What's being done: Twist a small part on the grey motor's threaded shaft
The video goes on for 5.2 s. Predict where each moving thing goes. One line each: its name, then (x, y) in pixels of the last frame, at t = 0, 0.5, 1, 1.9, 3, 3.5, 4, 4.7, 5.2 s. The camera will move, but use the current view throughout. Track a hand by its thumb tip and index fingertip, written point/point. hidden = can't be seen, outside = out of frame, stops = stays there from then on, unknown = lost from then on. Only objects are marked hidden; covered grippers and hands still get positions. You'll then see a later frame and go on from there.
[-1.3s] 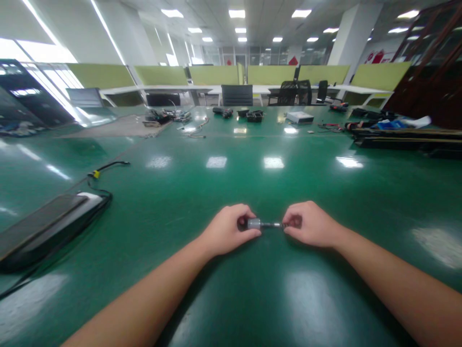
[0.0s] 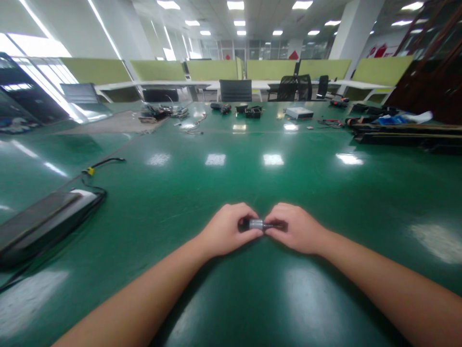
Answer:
right hand: (268, 232)/(267, 229) (267, 231)/(266, 228) (267, 229)/(265, 229) (273, 228)/(272, 227) (284, 228)/(281, 227) (269, 233)/(266, 229) (270, 231)/(267, 228) (272, 230)/(269, 228) (271, 231)/(271, 228)

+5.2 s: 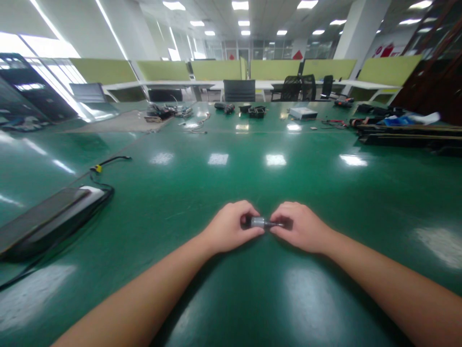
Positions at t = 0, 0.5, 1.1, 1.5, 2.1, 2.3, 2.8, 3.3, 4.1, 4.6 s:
right hand: (273, 230)/(273, 227) (280, 228)/(280, 227) (284, 227)/(283, 226) (272, 230)/(269, 228) (272, 230)/(269, 227) (272, 230)/(270, 227) (272, 231)/(271, 228) (273, 230)/(275, 227) (284, 229)/(285, 229) (277, 228)/(278, 227)

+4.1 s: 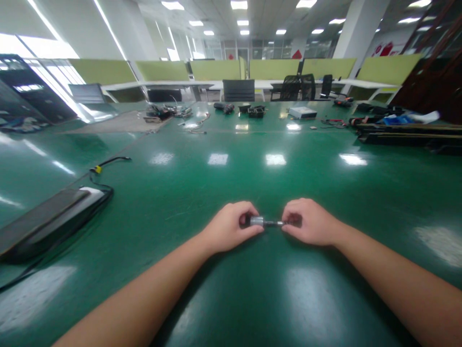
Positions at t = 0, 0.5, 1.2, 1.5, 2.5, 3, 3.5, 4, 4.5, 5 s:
right hand: (285, 228)/(286, 228) (278, 227)/(280, 226) (274, 228)/(271, 226) (273, 228)/(271, 226) (274, 227)/(274, 225) (278, 226)/(278, 225) (285, 227)/(286, 226) (274, 225)/(267, 220) stops

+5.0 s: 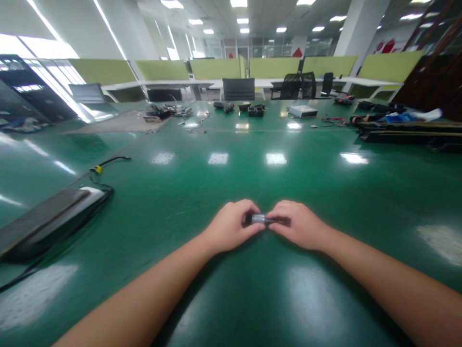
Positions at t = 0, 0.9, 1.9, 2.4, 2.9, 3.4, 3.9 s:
right hand: (270, 226)/(266, 224) (273, 227)/(268, 224) (274, 226)/(270, 222) (281, 236)/(271, 223) (276, 225)/(271, 221) (280, 225)/(274, 223) (283, 226)/(279, 224)

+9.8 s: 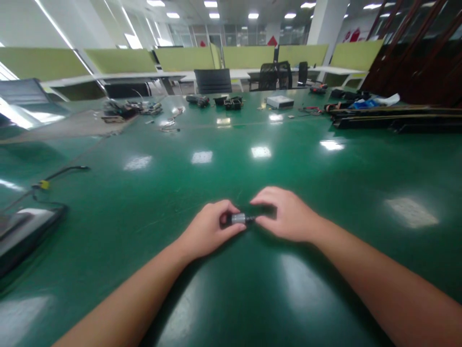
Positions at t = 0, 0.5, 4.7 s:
right hand: (257, 218)/(250, 205) (248, 224)/(245, 221) (270, 197)/(259, 186)

